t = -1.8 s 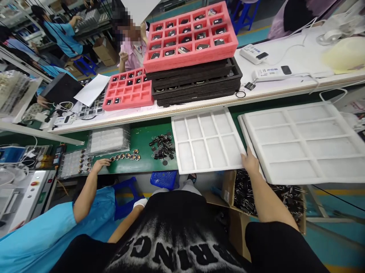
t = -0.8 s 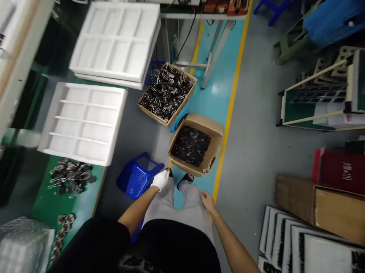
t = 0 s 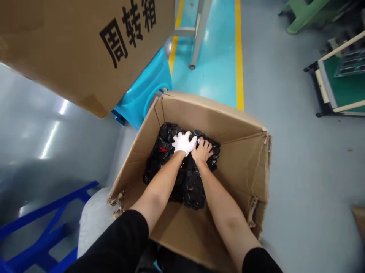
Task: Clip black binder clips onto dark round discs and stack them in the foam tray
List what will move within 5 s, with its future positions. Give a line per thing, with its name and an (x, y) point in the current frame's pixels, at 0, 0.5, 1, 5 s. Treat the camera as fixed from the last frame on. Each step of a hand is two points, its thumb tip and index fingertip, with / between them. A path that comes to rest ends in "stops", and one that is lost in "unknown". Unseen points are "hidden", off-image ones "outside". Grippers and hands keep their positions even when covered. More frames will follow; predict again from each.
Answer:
large handful of dark round discs: (193, 144) (190, 149) (196, 152) (194, 153)
left hand: (195, 137)/(190, 135) (190, 141)/(188, 145) (196, 143)/(194, 143) (197, 144)/(194, 140)
right hand: (195, 143)/(199, 138) (192, 145)/(196, 145) stops

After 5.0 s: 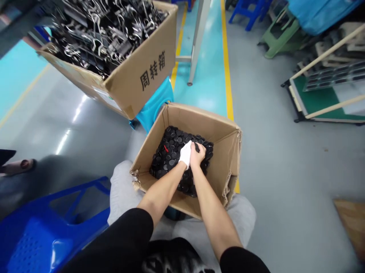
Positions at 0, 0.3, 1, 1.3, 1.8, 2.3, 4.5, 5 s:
large handful of dark round discs: (194, 149) (199, 142) hidden hidden hidden hidden hidden hidden
left hand: (196, 142)/(194, 140) (193, 133)/(196, 133) unknown
right hand: (194, 142)/(194, 143) (193, 137)/(194, 135) unknown

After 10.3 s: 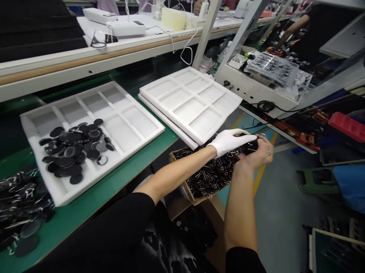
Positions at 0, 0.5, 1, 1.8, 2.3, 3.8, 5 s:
handful of black binder clips: (246, 146) (193, 111) outside outside hidden hidden hidden
handful of black binder clips: hidden hidden hidden hidden hidden (202, 167) (214, 167)
left hand: (254, 137)/(252, 138) (193, 99)/(193, 100) outside outside (149, 192)/(155, 171) (209, 161)/(207, 162) (215, 158)/(217, 155)
right hand: (257, 141)/(259, 138) (190, 94)/(185, 90) outside outside (201, 179)/(216, 174) (205, 164)/(210, 164) (214, 163)/(219, 161)

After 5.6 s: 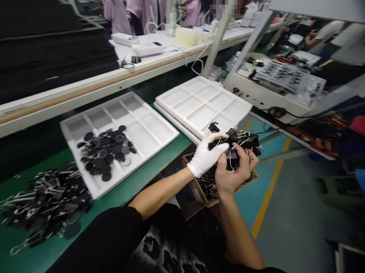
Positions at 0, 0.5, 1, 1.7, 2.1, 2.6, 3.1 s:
handful of black binder clips: (235, 144) (75, 152) (46, 189) (56, 196) (54, 198) (59, 202) (59, 202)
single black binder clip: hidden hidden hidden hidden outside outside (7, 168)
left hand: (226, 144)/(227, 137) (55, 160)/(55, 152) (20, 207)/(20, 197) (20, 216)/(6, 202) (20, 207)/(25, 187) outside/(5, 193) (53, 154)/(53, 160)
right hand: (221, 153)/(232, 144) (60, 174)/(60, 157) (37, 208)/(29, 198) (62, 210)/(30, 209) (62, 215)/(40, 192) (78, 208)/(59, 194) (77, 181)/(64, 181)

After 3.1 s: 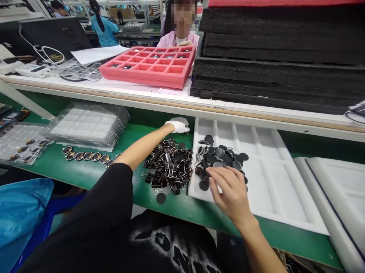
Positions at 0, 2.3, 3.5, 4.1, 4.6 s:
bunch of round metal watch cases: (79, 156) (93, 157) (118, 162) (131, 159) (120, 153)
small bunch of dark round discs: (209, 140) (207, 146) hidden (233, 184) (241, 187)
left hand: (191, 131)/(185, 133) (86, 150)/(83, 147) (125, 170)/(121, 159) (147, 170)/(147, 159) (206, 145)/(211, 141)
right hand: (211, 177)/(207, 170) (199, 148)/(203, 149) unknown

